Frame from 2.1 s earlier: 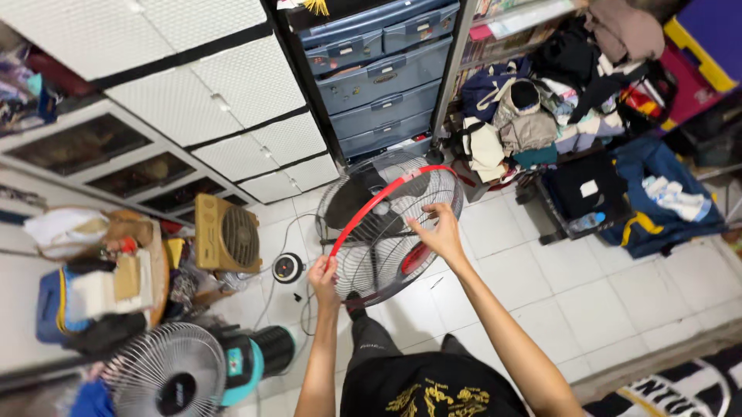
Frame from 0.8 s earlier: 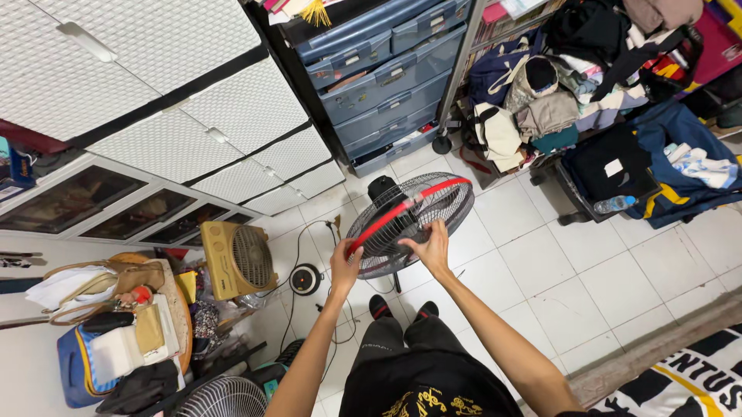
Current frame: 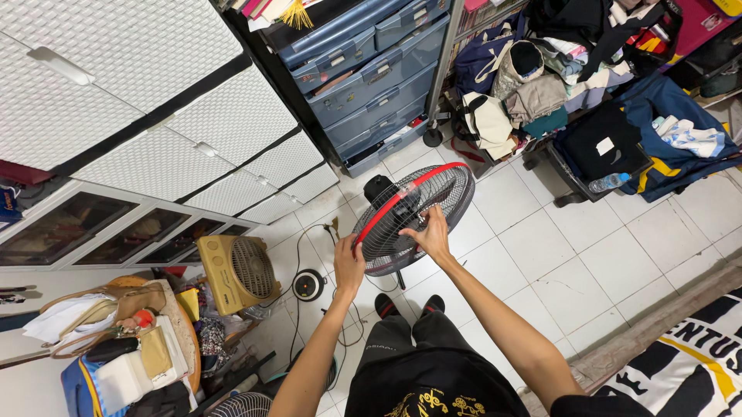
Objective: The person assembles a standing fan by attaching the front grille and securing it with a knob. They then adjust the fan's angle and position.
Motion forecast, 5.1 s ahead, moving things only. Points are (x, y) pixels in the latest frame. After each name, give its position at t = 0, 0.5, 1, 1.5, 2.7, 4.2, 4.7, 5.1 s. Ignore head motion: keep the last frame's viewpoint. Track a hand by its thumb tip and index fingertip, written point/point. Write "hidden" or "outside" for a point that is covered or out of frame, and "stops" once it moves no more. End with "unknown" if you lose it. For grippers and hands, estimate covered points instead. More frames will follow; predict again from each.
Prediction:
red-rimmed front fan grille: (415, 220) (417, 219) (411, 224) (404, 235) (401, 235) (430, 240) (443, 244) (436, 248)
left hand: (359, 244)/(355, 235) (371, 233)/(368, 221) (377, 233)/(372, 234) (379, 231)/(374, 232) (356, 242)/(356, 243) (385, 268)/(383, 270) (385, 266)/(383, 264) (426, 261)/(418, 239)
right hand: (399, 234)/(423, 218) (403, 233)/(427, 221) (405, 237)/(430, 225) (409, 236)/(433, 228) (426, 220)/(440, 216) (468, 211)/(478, 212) (482, 217)/(497, 218) (453, 237)/(467, 234)

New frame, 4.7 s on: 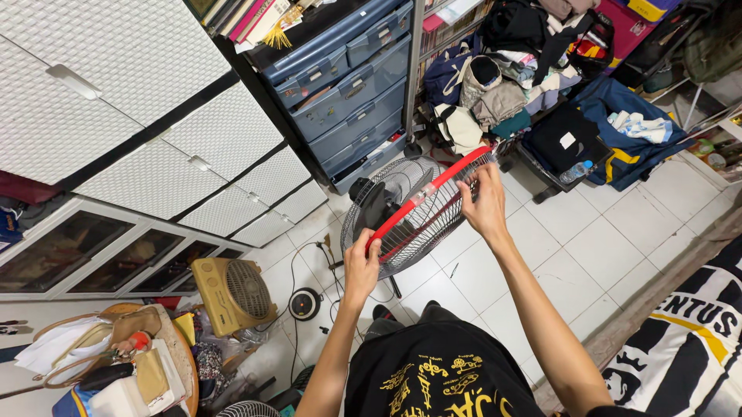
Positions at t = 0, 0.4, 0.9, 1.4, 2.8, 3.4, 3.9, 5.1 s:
red-rimmed front fan grille: (428, 211) (421, 212) (436, 204) (424, 216) (398, 215) stops
left hand: (378, 238)/(377, 238) (413, 221)/(404, 204) (414, 214)/(410, 209) (409, 216)/(408, 209) (375, 200)/(377, 198) (389, 191)/(390, 193) (387, 194)/(390, 195) (371, 253)/(342, 217)
right hand: (459, 183)/(472, 182) (435, 203)/(447, 198) (431, 212)/(446, 205) (425, 219)/(439, 211) (407, 219)/(430, 202) (401, 216)/(417, 193) (397, 218)/(414, 197) (395, 218)/(416, 204)

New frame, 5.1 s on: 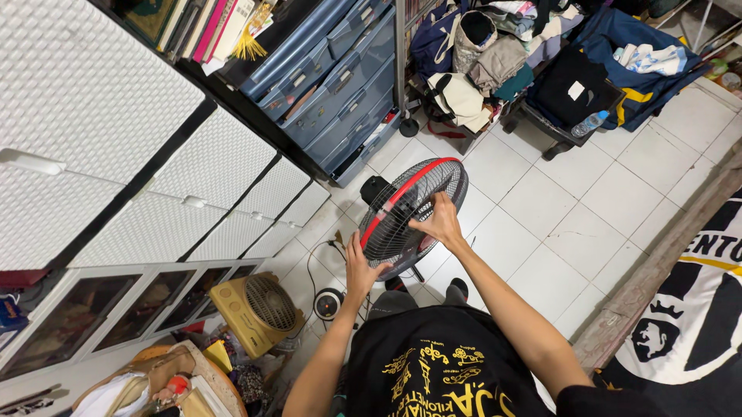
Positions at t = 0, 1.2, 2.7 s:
left hand: (393, 263)/(356, 230) (380, 261)/(350, 225) (395, 243)/(380, 194)
right hand: (412, 221)/(432, 202) (411, 220)/(431, 201) (435, 230)/(456, 211)

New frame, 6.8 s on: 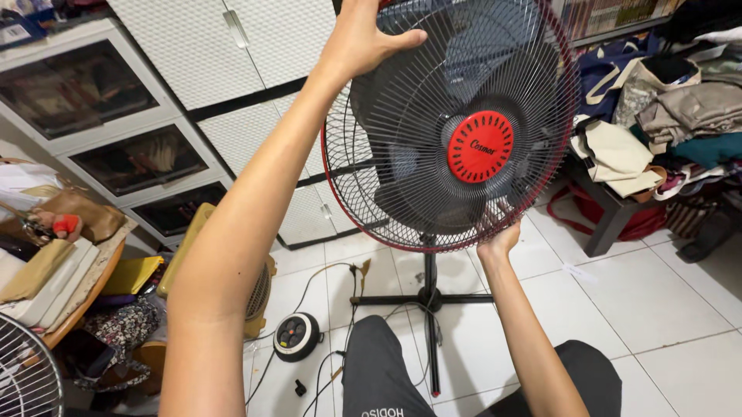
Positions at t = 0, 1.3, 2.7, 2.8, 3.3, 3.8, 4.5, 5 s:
right hand: (518, 213)/(500, 201) (523, 215)/(500, 200) (531, 219)/(508, 204) stops

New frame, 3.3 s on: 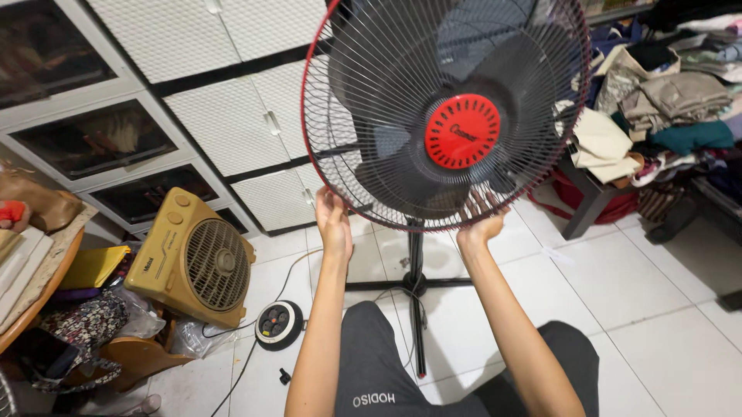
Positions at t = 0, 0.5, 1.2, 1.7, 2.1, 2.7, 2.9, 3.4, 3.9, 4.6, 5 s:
red-rimmed front fan grille: (454, 114) (451, 116) (442, 113) (442, 107) (441, 101) (442, 102) (441, 101) (446, 98) (455, 97) (461, 102) (466, 104)
black standing fan: (442, 116) (440, 117) (433, 114) (435, 108) (433, 103) (436, 103) (435, 103) (438, 99) (447, 99) (448, 106) (452, 108)
left hand: (338, 197)/(332, 185) (337, 197)/(338, 192) (338, 207)/(345, 199) (429, 213)/(398, 202) (428, 210)/(398, 198) (427, 211)/(400, 197) (427, 211)/(400, 198) (429, 208)/(402, 195) (432, 205)/(404, 192) (432, 208)/(404, 196) (368, 208)/(347, 202)
right hand: (509, 208)/(487, 192) (510, 209)/(487, 192) (507, 209)/(485, 193) (508, 206)/(488, 191) (543, 181)/(534, 168) (568, 142)/(558, 142) (568, 140)/(561, 140) (603, 84)/(581, 86) (610, 25)/(592, 32) (477, 207)/(495, 191) (477, 205)/(491, 194)

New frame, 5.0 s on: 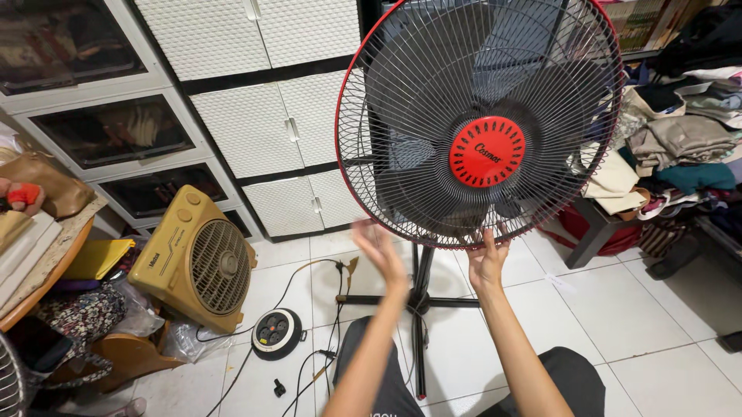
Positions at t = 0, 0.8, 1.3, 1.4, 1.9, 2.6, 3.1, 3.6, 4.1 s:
left hand: (380, 225)/(359, 218) (333, 115)/(336, 119) (353, 47)/(357, 61) (359, 45)/(362, 61) outside outside outside outside outside

